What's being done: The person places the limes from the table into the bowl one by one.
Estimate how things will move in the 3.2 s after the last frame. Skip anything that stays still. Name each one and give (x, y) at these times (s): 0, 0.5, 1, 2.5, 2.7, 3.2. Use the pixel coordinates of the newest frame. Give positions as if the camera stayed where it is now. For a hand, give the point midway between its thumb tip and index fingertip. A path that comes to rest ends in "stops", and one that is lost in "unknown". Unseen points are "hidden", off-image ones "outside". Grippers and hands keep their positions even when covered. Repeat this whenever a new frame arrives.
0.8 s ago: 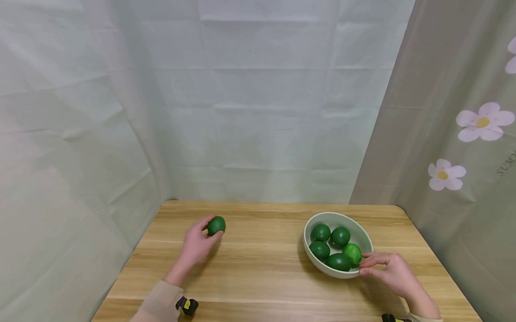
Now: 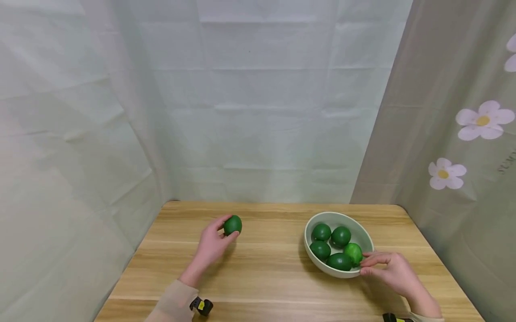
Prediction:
dark green lime: (233, 225) (241, 224) (251, 223) (280, 223) (283, 222) hidden
left hand: (227, 225) (235, 223) (246, 222) (275, 221) (279, 221) unknown

